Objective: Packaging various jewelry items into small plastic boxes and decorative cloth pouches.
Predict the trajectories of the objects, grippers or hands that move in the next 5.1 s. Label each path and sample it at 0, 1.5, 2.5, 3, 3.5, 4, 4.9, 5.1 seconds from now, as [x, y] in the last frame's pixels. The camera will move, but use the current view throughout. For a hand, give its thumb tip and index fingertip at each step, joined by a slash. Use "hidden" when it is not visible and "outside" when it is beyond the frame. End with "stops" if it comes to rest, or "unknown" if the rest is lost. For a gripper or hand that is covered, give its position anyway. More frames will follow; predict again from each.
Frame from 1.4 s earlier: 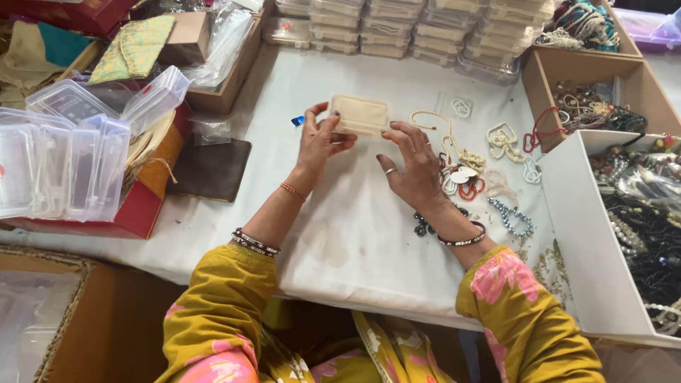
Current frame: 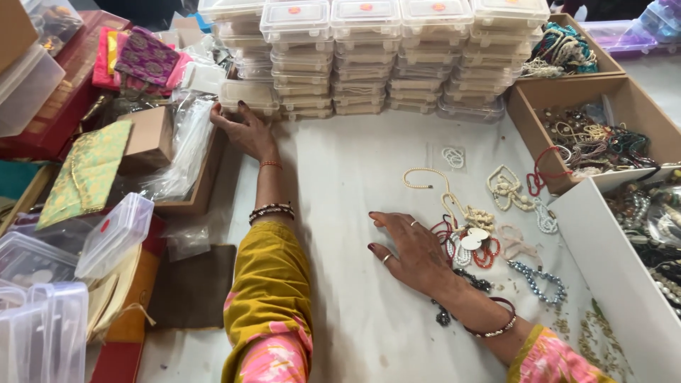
clear plastic box with a red dot sticker: [115, 234] [115, 234] [115, 234] [115, 234] [115, 234] [82, 270] [368, 228] [372, 224]
left hand: [239, 102]/[217, 103] [248, 111]/[215, 98] [272, 121]/[274, 120] [284, 152]/[276, 135] [305, 226]/[291, 197] [161, 201]/[154, 186] [370, 219]/[355, 202] [370, 218]/[353, 195]
right hand: [374, 247]/[375, 215] [375, 251]/[374, 228] [372, 248]/[371, 234] [368, 245]/[367, 235] [371, 247]/[371, 236] [377, 246]/[375, 235] [395, 217]/[402, 189] [391, 224]/[391, 202]

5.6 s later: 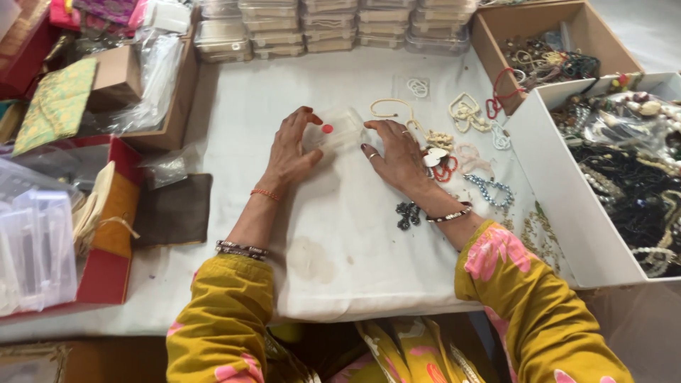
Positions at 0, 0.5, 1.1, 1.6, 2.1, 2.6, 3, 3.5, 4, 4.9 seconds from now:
clear plastic box with a red dot sticker: [335, 132] [304, 167] stops
beige drawstring cloth pouch: hidden hidden hidden [127, 167] [330, 143] [340, 136] [340, 136] [340, 136] [336, 138] [335, 130]
bunch of beige cloth pouches: [94, 207] [94, 207] [94, 207] [137, 159] [211, 177] [225, 167] [221, 167] [96, 90] [56, 158] [56, 158]
left hand: [316, 154]/[319, 125] [277, 126]/[276, 113] [159, 156]/[152, 147] [191, 141]/[206, 104] [308, 124]/[307, 95] [250, 175]/[225, 156] [242, 186]/[215, 161] [98, 117]/[92, 100] [268, 143]/[249, 113] [362, 172]/[349, 153]
right hand: [366, 148]/[367, 124] [362, 150]/[365, 126] [359, 152]/[359, 128] [360, 151]/[362, 128] [353, 150]/[358, 120] [368, 131]/[373, 125] [369, 132]/[373, 124] [368, 133]/[373, 125] [366, 132]/[371, 126] [362, 141]/[365, 124]

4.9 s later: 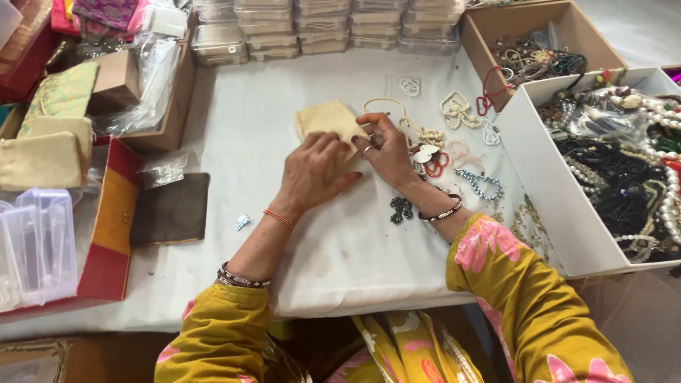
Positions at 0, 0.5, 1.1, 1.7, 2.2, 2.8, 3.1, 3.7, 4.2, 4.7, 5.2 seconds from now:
beige drawstring cloth pouch: [328, 128] [324, 128] [306, 128] [304, 128] [301, 127] [301, 131] [299, 132] [299, 137] [297, 129] [296, 131] [304, 130]
small clear bag with white beads: [408, 86] [408, 86] [408, 86] [407, 86] [408, 96] [365, 123] [361, 117] [319, 144] [325, 141] [335, 126] [346, 144]
left hand: [355, 169]/[341, 150] [331, 156]/[329, 154] [322, 147]/[320, 141] [321, 148]/[318, 143] [319, 143]/[315, 139] [313, 133]/[311, 139] [316, 137]/[315, 143] [325, 152]/[320, 150] [318, 146]/[311, 137] [324, 147]/[321, 145] [328, 150]/[325, 146]
right hand: [355, 139]/[358, 121] [361, 135]/[359, 113] [400, 113]/[408, 99] [396, 105]/[407, 97] [398, 102]/[409, 93] [365, 136]/[366, 109] [369, 130]/[372, 120] [327, 151]/[329, 148] [328, 151]/[334, 141] [342, 141]/[348, 130] [338, 153]/[337, 138]

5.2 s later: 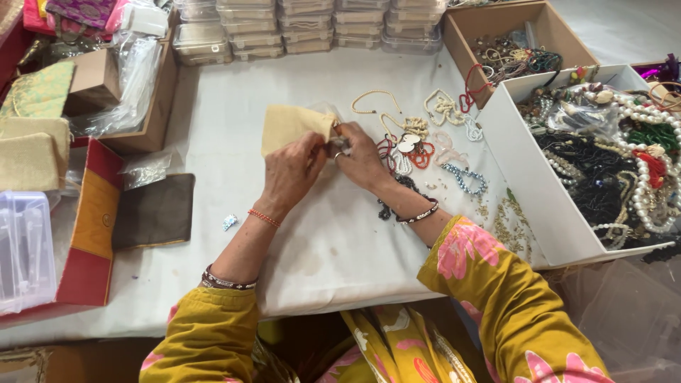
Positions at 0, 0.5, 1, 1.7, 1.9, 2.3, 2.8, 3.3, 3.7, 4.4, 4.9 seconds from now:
beige drawstring cloth pouch: [295, 128] [308, 147] [297, 140] [300, 136] [300, 140] [298, 141] [298, 144] [293, 115] [309, 159] [335, 151] [347, 156]
small clear bag with white beads: [337, 141] [354, 130] hidden hidden hidden hidden hidden hidden hidden hidden hidden
cream bead string with cord: [415, 127] [415, 127] [415, 127] [386, 122] [377, 122] [365, 111] [367, 126] [354, 138] stops
left hand: [320, 147]/[317, 143] [345, 166]/[340, 163] [333, 152]/[317, 154] [309, 140]/[308, 142] [321, 146]/[317, 145] [320, 146]/[322, 143] [319, 150]/[324, 145] [293, 140]/[299, 110] [279, 147]/[292, 145] [301, 146]/[299, 138] [321, 153]/[328, 139]
right hand: [330, 150]/[328, 135] [336, 145]/[345, 123] [332, 148]/[329, 142] [385, 134]/[388, 118] [383, 128]/[382, 118] [365, 107]/[366, 93] [364, 122]/[366, 110] [349, 140]/[347, 127] [345, 133]/[342, 113] [350, 122]/[348, 120] [352, 121]/[350, 120]

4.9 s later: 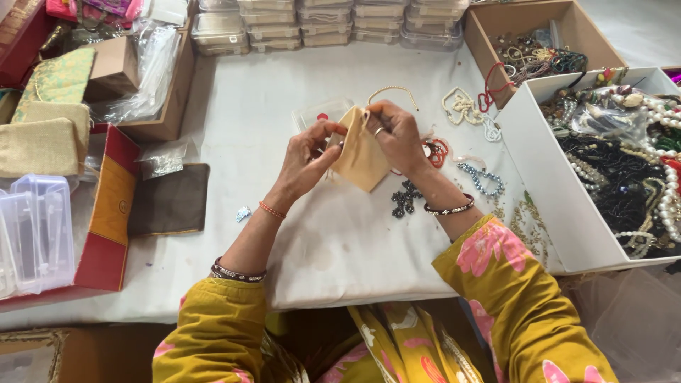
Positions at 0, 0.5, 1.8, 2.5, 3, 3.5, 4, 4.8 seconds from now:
clear plastic box with a red dot sticker: [325, 116] [325, 116] [325, 116] [325, 116] [313, 126] [304, 115] [327, 111] [328, 120]
beige drawstring cloth pouch: [360, 152] [340, 145] [318, 137] [359, 106] [359, 114] [371, 104] [357, 135] [361, 133]
left hand: [334, 149]/[341, 135] [319, 127]/[321, 124] [298, 132]/[301, 130] [312, 121]/[318, 117] [318, 153]/[278, 95] [313, 135]/[292, 105] [327, 138]/[317, 109] [335, 139]/[325, 116]
right hand: [366, 117]/[364, 116] [365, 122]/[366, 112] [330, 165]/[327, 131] [373, 106]/[372, 99] [371, 114]/[369, 110] [387, 106]/[396, 79] [367, 121]/[359, 114] [364, 113]/[362, 110]

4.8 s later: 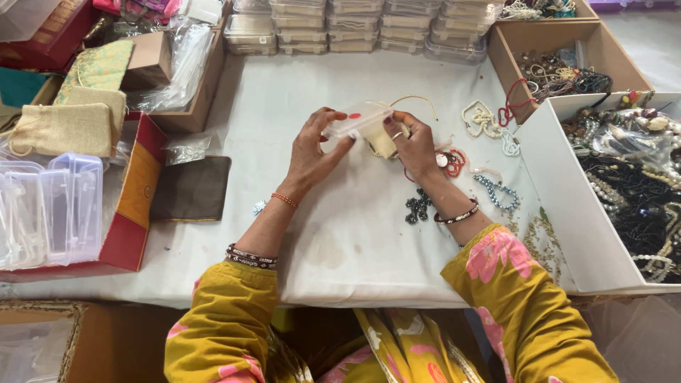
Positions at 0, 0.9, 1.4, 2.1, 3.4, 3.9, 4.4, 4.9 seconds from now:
clear plastic box with a red dot sticker: [358, 121] [347, 131] [326, 131] [347, 158] [339, 137] [354, 120] [355, 135] [354, 140]
beige drawstring cloth pouch: [380, 138] [378, 145] [391, 115] [348, 169] [340, 143] [354, 127] [354, 137] [351, 143]
left hand: [355, 143]/[347, 120] [343, 132]/[342, 122] [302, 105]/[308, 106] [333, 122]/[345, 125] [314, 129]/[326, 112] [322, 121]/[327, 94] [333, 118]/[343, 109] [326, 118]/[337, 118]
right hand: [385, 119]/[383, 117] [373, 128]/[374, 123] [402, 119]/[412, 94] [357, 156]/[354, 131] [355, 156]/[361, 108] [375, 127]/[372, 111] [380, 122]/[375, 119] [370, 129]/[366, 123]

